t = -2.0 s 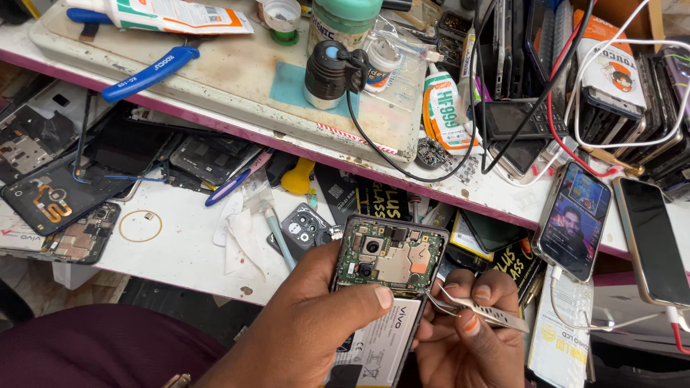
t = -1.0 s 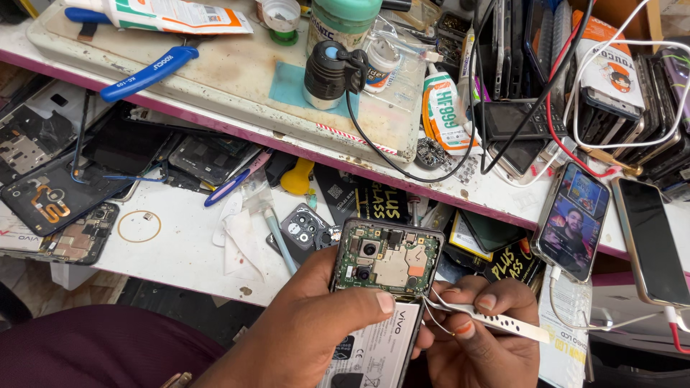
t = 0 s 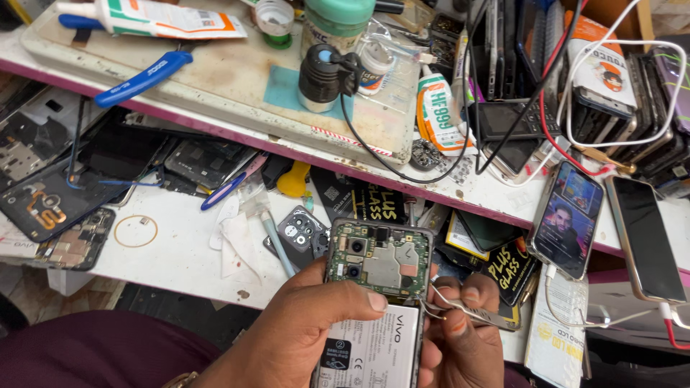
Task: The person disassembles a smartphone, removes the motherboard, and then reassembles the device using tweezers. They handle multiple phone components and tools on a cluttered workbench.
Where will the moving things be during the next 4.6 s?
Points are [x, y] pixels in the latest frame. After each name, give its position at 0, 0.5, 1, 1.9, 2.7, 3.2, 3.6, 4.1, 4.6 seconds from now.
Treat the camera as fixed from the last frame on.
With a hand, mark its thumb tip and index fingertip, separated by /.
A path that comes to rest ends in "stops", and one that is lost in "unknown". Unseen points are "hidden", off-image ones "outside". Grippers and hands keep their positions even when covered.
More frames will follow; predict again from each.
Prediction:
opened vivo phone frame with battery: [373, 313] [328, 285] [328, 280] [363, 300] [362, 300] [368, 305] [368, 304] [370, 305] [371, 313]
green phone motherboard: [381, 259] [326, 236] [327, 237] [370, 253] [372, 262] [376, 262] [374, 258] [373, 258] [369, 263]
curved metal tweezers: [474, 313] [577, 283] [583, 266] [497, 330] [496, 332] [503, 326] [505, 336] [504, 336] [495, 325]
left hand: [365, 308]/[410, 275] [337, 280]/[347, 242] [336, 285]/[350, 246] [376, 297]/[391, 256] [383, 303]/[407, 265] [385, 313]/[404, 273] [377, 302]/[404, 278] [379, 299]/[407, 265] [382, 318]/[405, 257]
right hand: [459, 308]/[469, 294] [562, 281]/[614, 229] [556, 263]/[611, 208] [437, 306]/[459, 305] [436, 308]/[461, 300] [442, 313]/[465, 307] [453, 321]/[471, 319] [449, 323]/[473, 317] [448, 317]/[473, 307]

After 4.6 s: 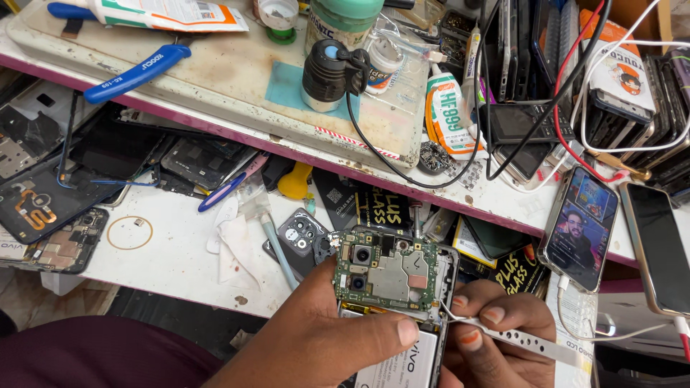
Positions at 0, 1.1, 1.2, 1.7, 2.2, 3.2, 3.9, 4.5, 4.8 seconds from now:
opened vivo phone frame with battery: [390, 325] [395, 335] [395, 335] [392, 309] [388, 308] [314, 268] [283, 246] [320, 227] [328, 196]
green phone motherboard: [388, 272] [404, 293] [404, 293] [406, 301] [466, 319] [474, 320] [387, 252] [416, 245] [417, 244]
curved metal tweezers: [517, 338] [496, 344] [497, 345] [516, 353] [546, 364] hidden [450, 294] [474, 289] [478, 294]
left hand: [403, 332]/[426, 265] [407, 342]/[432, 294] [412, 338]/[433, 292] [408, 326]/[422, 277] [413, 315]/[420, 259] [322, 260]/[319, 194] [284, 232]/[282, 182] [318, 248]/[259, 173] [333, 216]/[263, 151]
right hand: [466, 328]/[493, 319] [447, 297]/[449, 275] [445, 300]/[451, 280] [452, 308]/[463, 303] [491, 319]/[501, 323] [509, 319]/[544, 310] [414, 264]/[415, 253] [441, 260]/[442, 247] [441, 260]/[441, 249]

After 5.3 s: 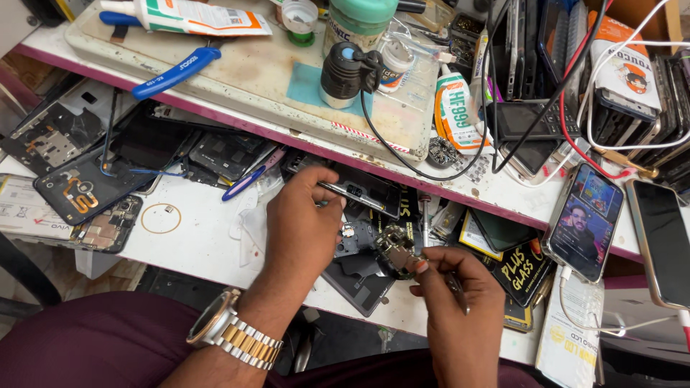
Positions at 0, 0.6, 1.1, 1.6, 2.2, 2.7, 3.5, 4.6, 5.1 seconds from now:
opened vivo phone frame with battery: [347, 188] [336, 199] stops
green phone motherboard: [398, 253] [382, 241] [378, 231] [379, 221] [373, 227] [375, 227] [377, 223] stops
curved metal tweezers: [457, 291] [436, 280] [430, 266] [449, 278] [477, 295] [625, 291] [626, 291] [422, 314] [438, 300]
left hand: [341, 202]/[337, 184] [329, 207]/[324, 206] [342, 216]/[332, 207] [345, 227]/[336, 214] [345, 231]/[336, 219] [354, 234]/[342, 217] [355, 234]/[344, 226] [273, 167]/[257, 190] [296, 183]/[285, 194]
right hand: [423, 264]/[421, 255] [402, 251]/[399, 241] [401, 240]/[398, 230] [401, 240]/[401, 227] [448, 256]/[491, 215] [592, 246]/[610, 224] [590, 244]/[605, 231] [437, 338]/[446, 331] [428, 332]/[446, 317]

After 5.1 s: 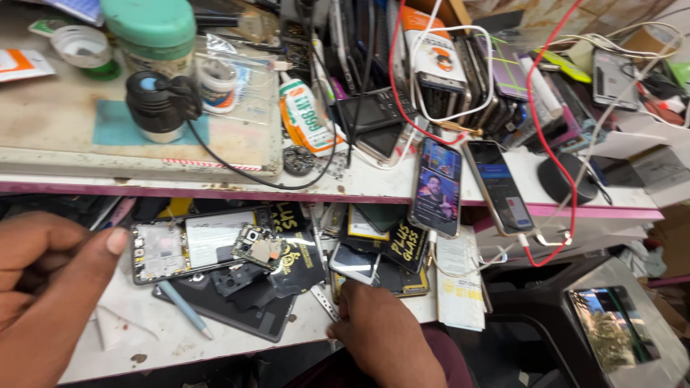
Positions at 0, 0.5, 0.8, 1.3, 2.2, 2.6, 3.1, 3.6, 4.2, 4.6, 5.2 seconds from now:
curved metal tweezers: [327, 305] [329, 323] stops
white Crown LCD padded pouch: [459, 280] [459, 280] [450, 267] [464, 268] [341, 335] [111, 370] [123, 327] outside hidden hidden outside
light blue vivo smartphone body: hidden hidden hidden hidden hidden hidden [270, 364] [245, 312] [310, 277] stops
light blue phone back cover with grey inside: hidden hidden hidden hidden hidden hidden [270, 364] [245, 312] [310, 277] stops
left hand: [120, 244]/[110, 260] [133, 246]/[128, 264] [124, 257]/[104, 267] [133, 256]/[116, 269] [32, 321]/[138, 277] outside/[100, 253] outside/[88, 224] outside outside outside outside
right hand: [330, 337]/[345, 315] [451, 309]/[511, 285] [429, 304]/[484, 268] [458, 301]/[507, 273] outside/[445, 305] [258, 386]/[293, 302] [289, 337]/[271, 331] [293, 319]/[289, 277] [306, 291]/[307, 258] [328, 285]/[325, 257] [347, 281]/[342, 255]

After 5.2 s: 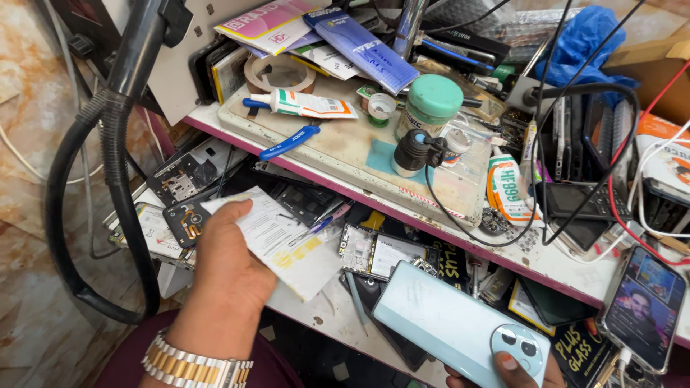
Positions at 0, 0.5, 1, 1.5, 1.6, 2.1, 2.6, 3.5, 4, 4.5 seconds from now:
white Crown LCD padded pouch: [278, 241] [262, 230] [262, 230] [262, 230] [262, 230] [294, 223] stops
light blue vivo smartphone body: [461, 327] [457, 324] [445, 334] [434, 342] [435, 342] [429, 341] [445, 355] [430, 286] [427, 290] [429, 297]
light blue phone back cover with grey inside: [461, 327] [458, 325] [443, 332] [431, 338] [432, 338] [427, 336] [458, 338] [437, 269] [432, 274] [435, 285]
left hand: [246, 199]/[262, 195] [217, 181]/[195, 167] [334, 208]/[335, 170] [342, 215]/[331, 176] [310, 267]/[311, 203] [261, 250]/[293, 191] [421, 289]/[447, 323] [423, 268]/[422, 246] [427, 270]/[422, 243] [444, 285]/[433, 239]
right hand: [500, 349]/[495, 324] [501, 348]/[499, 318] [489, 344]/[488, 328] [481, 329]/[471, 319] [480, 326]/[474, 319] [477, 338]/[468, 323] [504, 340]/[483, 321] [463, 380]/[466, 345] [445, 385]/[450, 346] [469, 382]/[444, 359]

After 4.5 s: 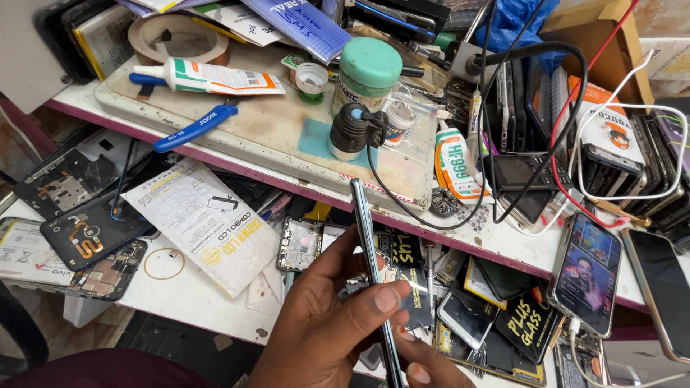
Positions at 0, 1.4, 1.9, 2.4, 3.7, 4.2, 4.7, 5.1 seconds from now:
light blue vivo smartphone body: [377, 286] [336, 294] [120, 203] [71, 204] [89, 209] [89, 214] [92, 215] [95, 215]
light blue phone back cover with grey inside: [381, 286] [410, 259] [337, 349] [219, 347] [196, 325] stops
left hand: [390, 290]/[376, 227] [331, 278]/[368, 242] [73, 188]/[140, 140] [17, 192]/[87, 152] [35, 190]/[94, 159] [51, 193]/[100, 164] [64, 196]/[102, 167] [67, 197]/[104, 168]
right hand: [423, 361]/[398, 339] [460, 333]/[473, 310] [420, 359]/[412, 331] [291, 377]/[279, 336] [355, 365]/[353, 320] [360, 367]/[350, 327] [364, 364]/[349, 325] [368, 374]/[348, 325]

